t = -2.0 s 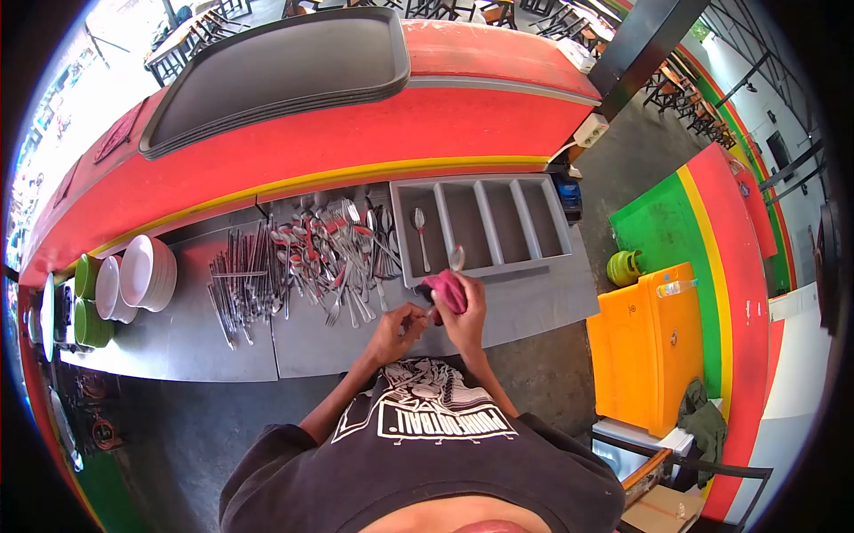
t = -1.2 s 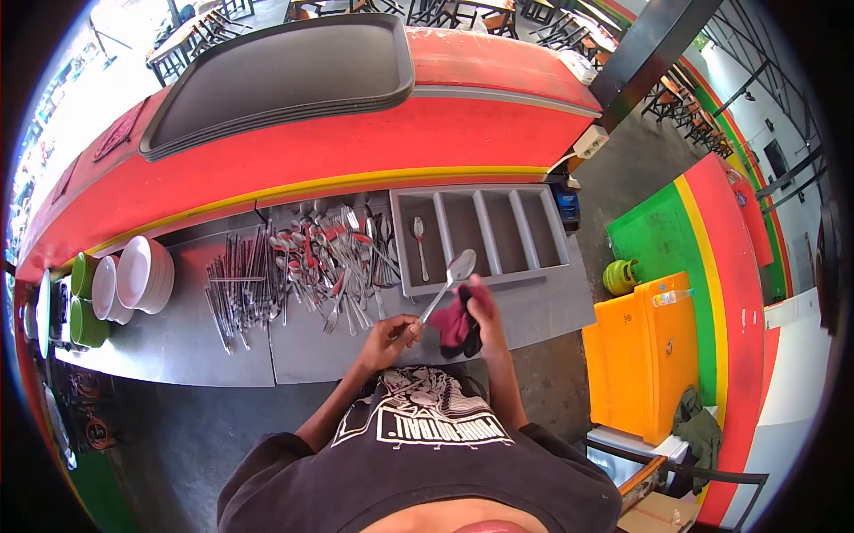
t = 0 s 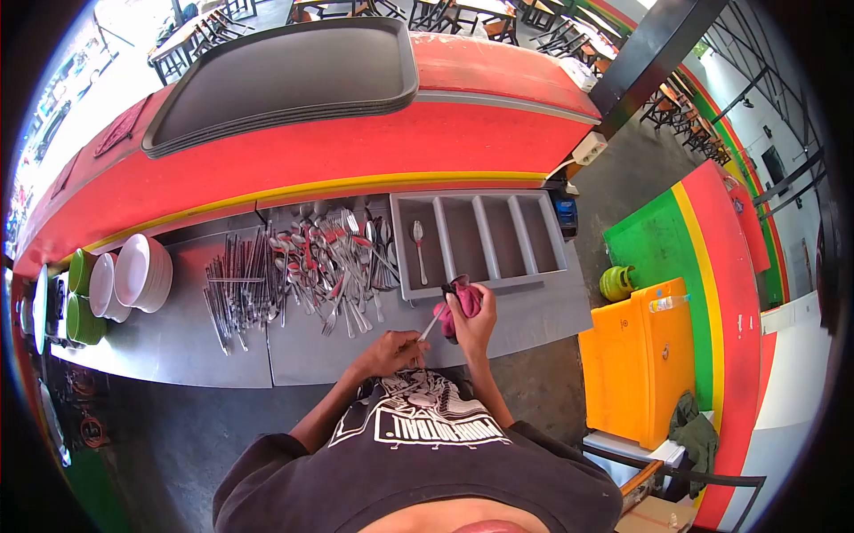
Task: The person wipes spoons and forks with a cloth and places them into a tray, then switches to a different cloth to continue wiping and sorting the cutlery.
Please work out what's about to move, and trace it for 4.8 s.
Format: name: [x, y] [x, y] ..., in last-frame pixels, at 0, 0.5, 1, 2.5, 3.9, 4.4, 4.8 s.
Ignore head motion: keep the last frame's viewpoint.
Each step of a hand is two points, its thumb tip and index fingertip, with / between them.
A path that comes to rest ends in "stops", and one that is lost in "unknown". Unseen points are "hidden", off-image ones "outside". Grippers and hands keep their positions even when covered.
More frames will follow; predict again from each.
pink and black cloth: [459, 305] [491, 295] [424, 323] [453, 329] [451, 328] [446, 327] [443, 328]
metal spoon: [439, 316] [446, 312] [426, 284] [424, 261] [422, 252] stops
left hand: [422, 347]/[422, 352] [415, 348]/[421, 353] [411, 327]/[410, 331] [435, 272]/[439, 277] [375, 280]/[365, 275] [368, 284]/[365, 284] [365, 294]/[370, 299]
right hand: [451, 297]/[473, 286] [492, 281]/[512, 279] [409, 322]/[427, 304] [451, 318]/[467, 310] [451, 316]/[465, 308] [444, 317]/[457, 307] [442, 317]/[455, 308]

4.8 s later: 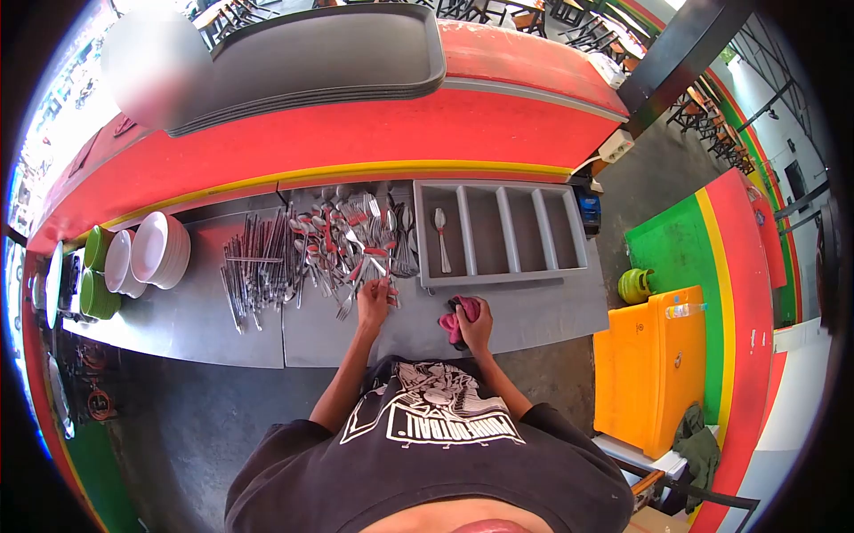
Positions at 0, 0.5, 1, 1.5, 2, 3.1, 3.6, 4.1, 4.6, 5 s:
pink and black cloth: [459, 318] [459, 317] [462, 317] [463, 318] [444, 325] [492, 301] [509, 302] [466, 334] [501, 317] [506, 318]
metal spoon: [382, 273] [388, 258] [402, 273] [426, 290] [430, 302] [464, 333] [451, 305] [468, 294] [477, 338] [473, 343]
left hand: [384, 280]/[388, 285] [387, 274]/[391, 277] [409, 306]/[409, 310] [434, 325]/[429, 325] [428, 335]/[428, 327] [450, 365]/[453, 353] [436, 347]/[436, 339] [449, 333]/[452, 322] [467, 358]/[466, 354] [459, 362]/[459, 357]
right hand: [459, 307]/[473, 299] [459, 305]/[474, 299] [461, 304]/[471, 297] [460, 306]/[468, 297] [436, 327]/[442, 308] [486, 297]/[505, 283] [505, 298]/[520, 286] [460, 342]/[469, 318] [494, 320]/[513, 303] [499, 315]/[519, 303]

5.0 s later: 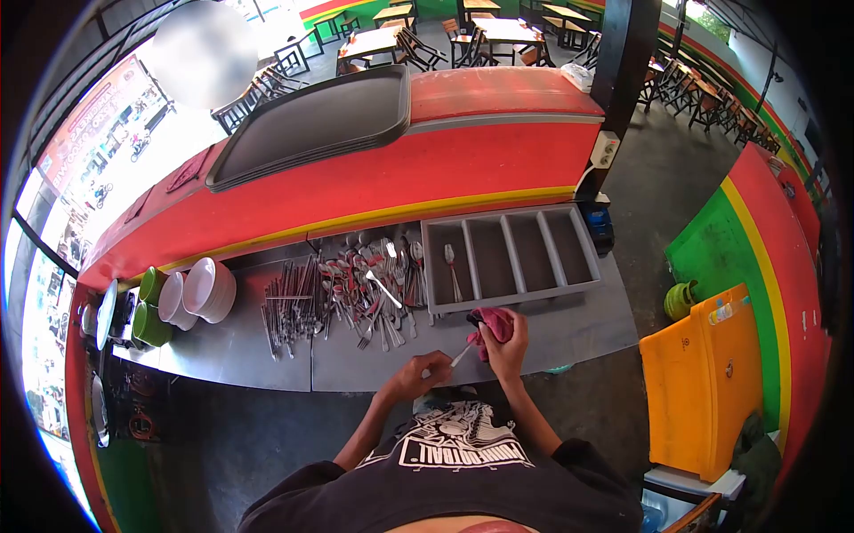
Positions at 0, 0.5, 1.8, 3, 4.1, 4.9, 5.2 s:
pink and black cloth: [491, 328] [489, 321] [466, 336] [463, 332] [471, 319] [495, 326] [496, 333]
metal spoon: [462, 354] [449, 350] [464, 323] [433, 318] [451, 345] [434, 303] [454, 294]
left hand: [448, 372]/[449, 368] [421, 375]/[426, 367] [447, 354]/[450, 357] [422, 350]/[432, 352] [432, 371]/[439, 374] [434, 330]/[441, 331] [452, 307]/[458, 312]
right hand: [484, 324]/[503, 312] [484, 315]/[502, 306] [454, 331]/[459, 320] [452, 333]/[464, 318] [461, 317]/[479, 304] [489, 324]/[498, 311] [491, 337]/[500, 322]

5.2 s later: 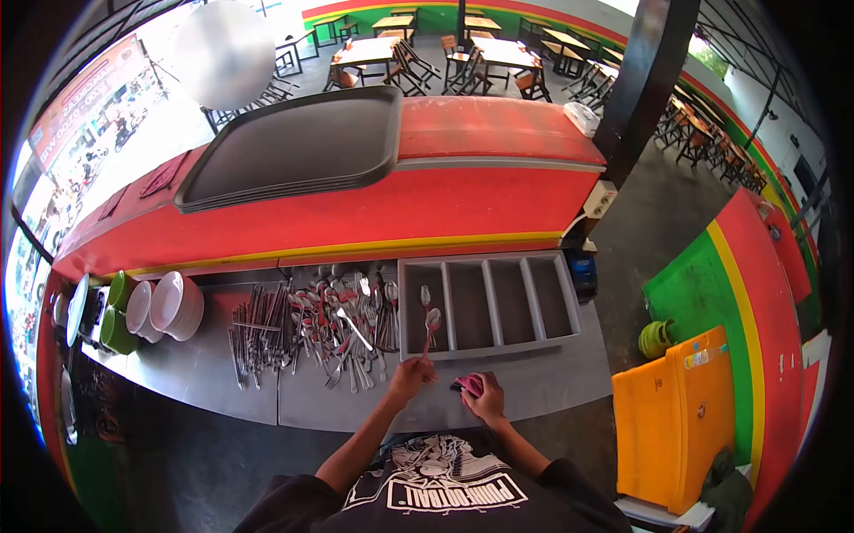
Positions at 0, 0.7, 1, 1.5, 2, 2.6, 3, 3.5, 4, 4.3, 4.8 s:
pink and black cloth: [470, 385] [470, 382] [468, 382] [467, 382] [441, 386] [442, 383] [444, 385] [442, 387] [388, 398] [368, 384] [398, 347]
metal spoon: [428, 340] [428, 316] stops
metal spoon: hidden hidden hidden hidden [374, 324] [385, 341] [381, 354] [392, 377] [394, 379] [385, 358] [386, 364]
left hand: [426, 360]/[432, 364] [428, 338]/[427, 366] [381, 348]/[384, 360] [377, 346]/[370, 343] [375, 343]/[374, 349] [377, 367]/[381, 372] [382, 377]/[380, 381] [387, 398]/[386, 398] [383, 414]/[384, 419] [373, 398]/[376, 399] [373, 389]/[374, 395]
right hand: [464, 390]/[475, 375] [465, 387]/[477, 374] [464, 387]/[476, 373] [463, 383]/[477, 371] [435, 385]/[452, 379] [437, 382]/[454, 375] [439, 380]/[454, 375] [438, 381]/[452, 375] [383, 401]/[391, 383] [364, 391]/[369, 370] [392, 350]/[403, 332]

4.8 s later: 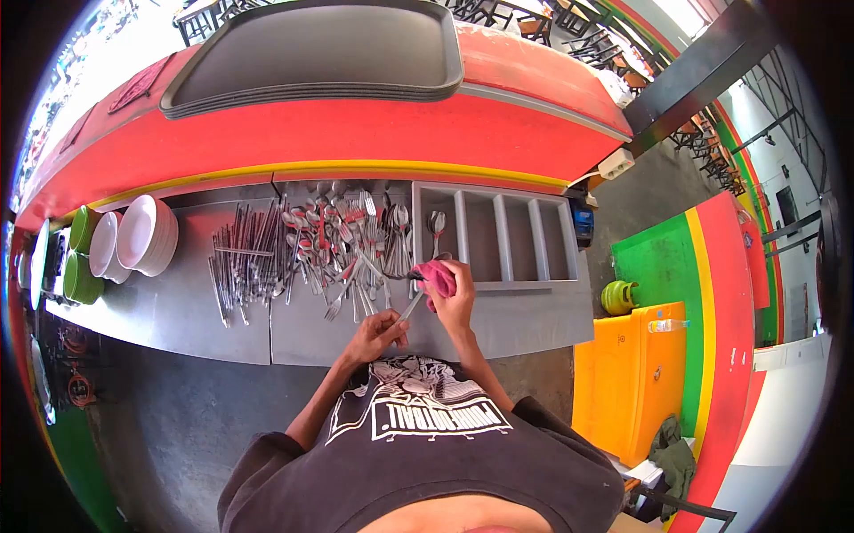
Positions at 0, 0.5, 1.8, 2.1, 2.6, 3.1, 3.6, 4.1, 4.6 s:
pink and black cloth: [435, 278] [480, 266] [471, 291] [439, 318] [429, 313] [443, 306] [451, 312] [419, 331] [437, 316]
metal spoon: [418, 296] [421, 285] [435, 293] [431, 285] [424, 291] [421, 311] [408, 299] [422, 301] [429, 307]
left hand: [404, 324]/[403, 330] [402, 320]/[400, 327] [406, 324]/[407, 328] [410, 316]/[413, 332] [414, 327]/[412, 335] [406, 347]/[399, 356] [396, 341]/[396, 354] [398, 337]/[397, 346] [407, 343]/[401, 350]
right hand: [426, 281]/[443, 263] [477, 262]/[497, 255] [484, 276]/[488, 273] [446, 296]/[439, 282] [417, 306]/[419, 294] [440, 289]/[444, 283] [462, 288]/[455, 282] [408, 324]/[409, 312] [437, 295]/[436, 293]

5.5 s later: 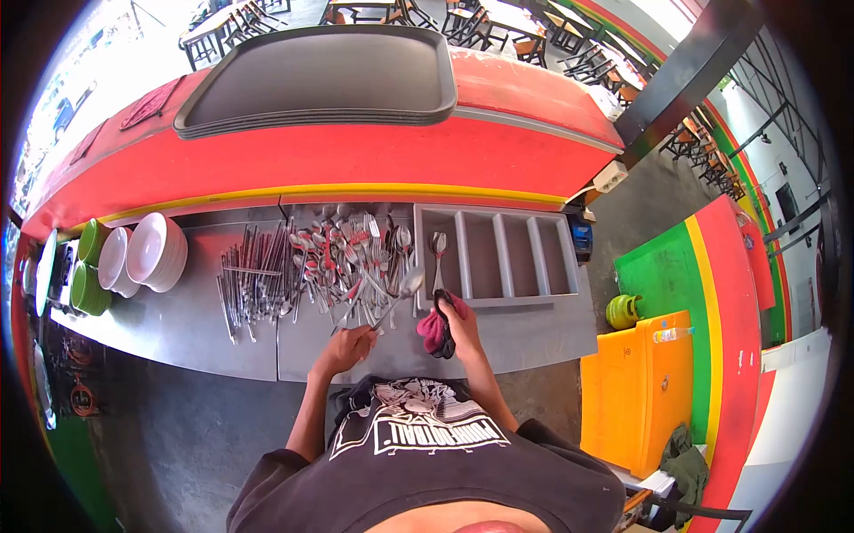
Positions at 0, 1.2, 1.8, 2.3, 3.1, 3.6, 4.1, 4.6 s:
pink and black cloth: [439, 326] [427, 365] [432, 363] [438, 358] [420, 351] [425, 342] [427, 334] [424, 326]
metal spoon: [395, 302] [417, 315] [441, 305] [441, 299] [436, 269] stops
metal spoon: hidden hidden hidden hidden hidden hidden [400, 275] [395, 305]
left hand: [372, 335]/[368, 343] [416, 345]/[417, 332] [438, 330]/[438, 330] [440, 316]/[442, 323] [405, 293]/[397, 286] [410, 280]/[400, 272] [405, 288]/[397, 284] [389, 322]/[387, 325]
right hand: [442, 300]/[438, 298] [418, 324]/[420, 328] [440, 319]/[432, 323] [450, 320]/[442, 319] [417, 373]/[423, 341] [424, 357]/[436, 334] [425, 347]/[437, 326] [427, 339]/[434, 317]

